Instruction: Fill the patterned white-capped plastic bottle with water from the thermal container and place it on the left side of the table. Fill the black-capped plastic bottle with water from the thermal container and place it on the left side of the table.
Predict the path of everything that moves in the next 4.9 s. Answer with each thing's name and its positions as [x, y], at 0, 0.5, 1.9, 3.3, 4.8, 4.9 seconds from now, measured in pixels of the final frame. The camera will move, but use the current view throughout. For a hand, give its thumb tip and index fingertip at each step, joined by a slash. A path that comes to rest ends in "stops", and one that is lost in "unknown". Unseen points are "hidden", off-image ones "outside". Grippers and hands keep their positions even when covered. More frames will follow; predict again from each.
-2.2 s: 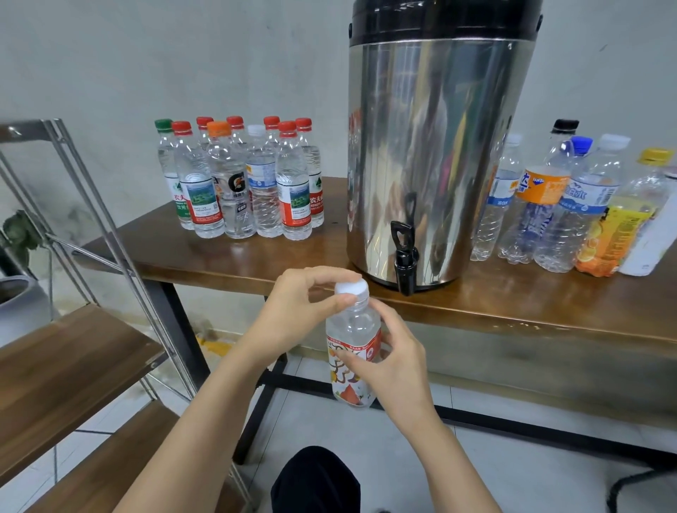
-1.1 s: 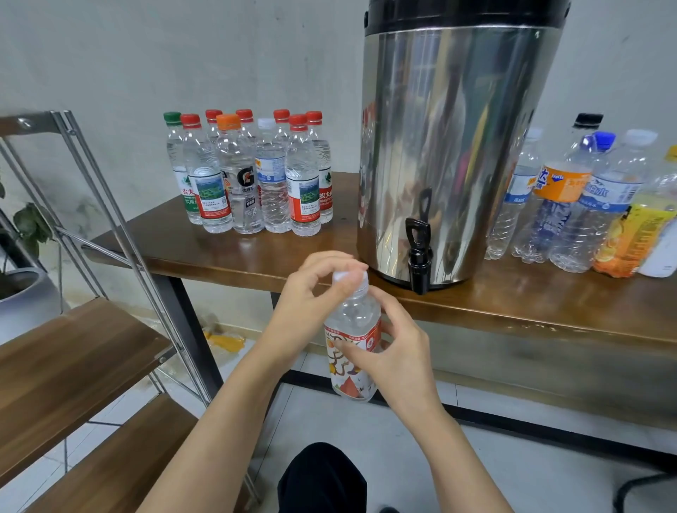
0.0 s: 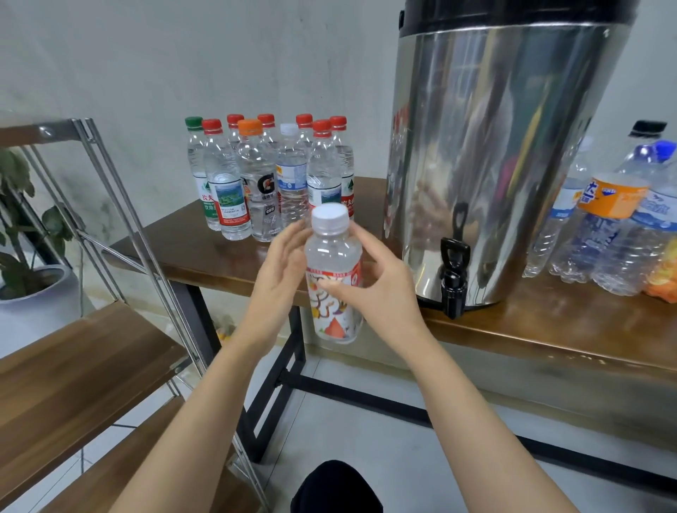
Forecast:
patterned plastic bottle: [334, 279] [306, 227] [220, 210] stops
white bottle cap: [330, 217] [303, 179] [208, 162] stops
left hand: [308, 246]/[306, 222] [326, 262]/[283, 225] [278, 254]/[239, 238] [605, 297]/[588, 270] [607, 297]/[584, 277] [611, 298]/[591, 277]
right hand: [319, 287]/[343, 221] [299, 223]/[324, 185] [318, 261]/[322, 239] outside outside outside

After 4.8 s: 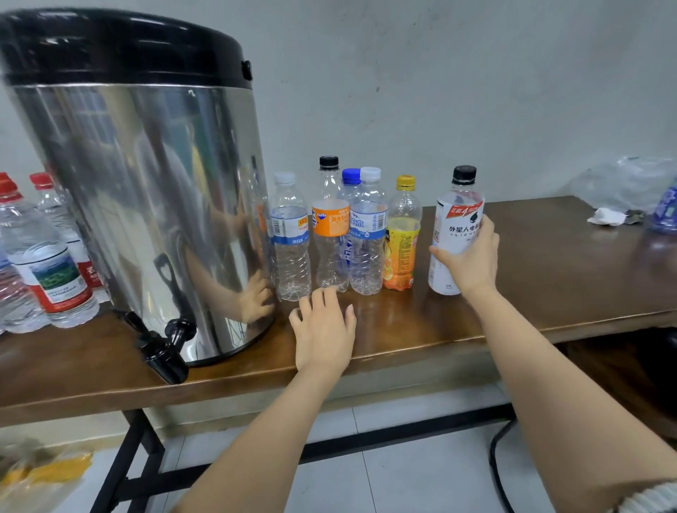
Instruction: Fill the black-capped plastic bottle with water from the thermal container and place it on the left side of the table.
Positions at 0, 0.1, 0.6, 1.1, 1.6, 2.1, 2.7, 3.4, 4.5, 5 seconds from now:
plastic bottle with white and red label: [456, 234] [457, 235] [377, 294] [235, 380] [188, 413] [200, 418] [219, 442] [190, 464] [178, 461] [180, 454]
black bottle cap: [464, 175] [468, 172] [401, 201] [239, 262] [175, 305] [36, 292] [95, 361] hidden [29, 390] [29, 390]
black dispenser tap lever: [131, 322] [131, 322] [131, 322] [131, 322] [131, 322] [131, 322] [131, 322] [144, 323] [120, 356] [118, 351]
left hand: [347, 303]/[333, 290] [348, 304]/[336, 288] [325, 248]/[323, 228] [229, 258]/[260, 231] [180, 291]/[209, 268] [68, 286]/[57, 272] [105, 350]/[91, 339] [148, 334]/[161, 302] [130, 373]/[129, 364] [109, 362]/[119, 359]
right hand: [431, 247]/[475, 217] [430, 249]/[479, 215] [339, 314]/[415, 241] [218, 375]/[267, 293] [175, 408]/[236, 302] [191, 415]/[236, 327] [209, 442]/[246, 367] [181, 467]/[218, 388] [165, 462]/[209, 386] [177, 449]/[210, 381]

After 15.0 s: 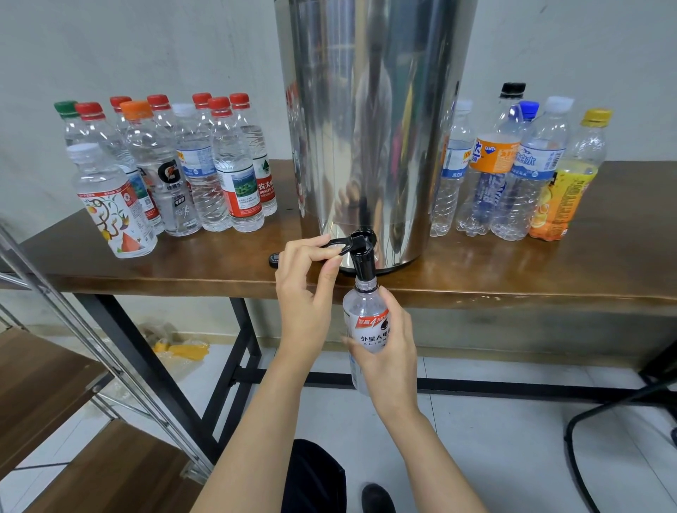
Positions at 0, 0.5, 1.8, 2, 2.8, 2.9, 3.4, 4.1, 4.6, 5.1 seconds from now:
plastic bottle with white and red label: [367, 336] [367, 337] [366, 336] [365, 335] [365, 335] [365, 334] [365, 334] [365, 335] [368, 344] [322, 334]
black bottle cap: [274, 260] [274, 260] hidden hidden hidden hidden hidden [277, 257] [281, 259] [282, 230]
black dispenser tap lever: [336, 244] [336, 244] [340, 245] [339, 245] [337, 251] [336, 251] [355, 222] stops
left hand: [333, 255]/[340, 250] [333, 255]/[339, 251] [329, 257]/[339, 244] [329, 257]/[340, 245] [332, 257]/[339, 244] [331, 256]/[341, 244] [355, 219]/[358, 216] [279, 258]/[278, 241] [293, 258]/[285, 251] [293, 238]/[287, 218]
right hand: [343, 342]/[376, 289] [343, 343]/[375, 290] [341, 342]/[377, 290] [341, 342]/[377, 290] [341, 342]/[376, 291] [341, 342]/[376, 291] [338, 342]/[373, 289] [340, 344]/[373, 291] [341, 349]/[376, 295] [293, 339]/[327, 272]

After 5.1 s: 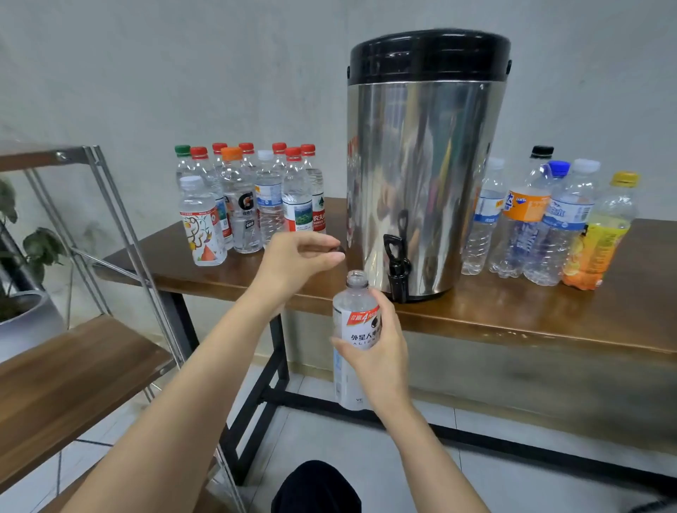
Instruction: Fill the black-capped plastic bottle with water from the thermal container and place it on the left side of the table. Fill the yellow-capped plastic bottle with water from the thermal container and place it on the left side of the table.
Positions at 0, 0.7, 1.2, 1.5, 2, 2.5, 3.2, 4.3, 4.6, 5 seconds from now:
plastic bottle with white and red label: [357, 341] [301, 235] [297, 236] [296, 237] [296, 237] [295, 236] [297, 234] [237, 214] stops
black bottle cap: [333, 250] [272, 153] [289, 170] [291, 173] [291, 173] [291, 174] [291, 171] [230, 161] stops
left hand: [341, 256]/[338, 241] [278, 156]/[273, 149] [290, 169]/[289, 158] [296, 172]/[296, 160] [291, 163]/[297, 159] [300, 154]/[303, 152] [310, 252]/[279, 222] [264, 242]/[217, 217] [287, 241]/[261, 220] [400, 210]/[397, 191]
right hand: [331, 342]/[365, 288] [274, 225]/[305, 178] [273, 229]/[302, 184] [273, 229]/[301, 185] [273, 230]/[302, 185] [273, 227]/[304, 180] [318, 253]/[316, 229] [304, 264]/[304, 244] [303, 268]/[297, 256] [443, 265]/[429, 258]

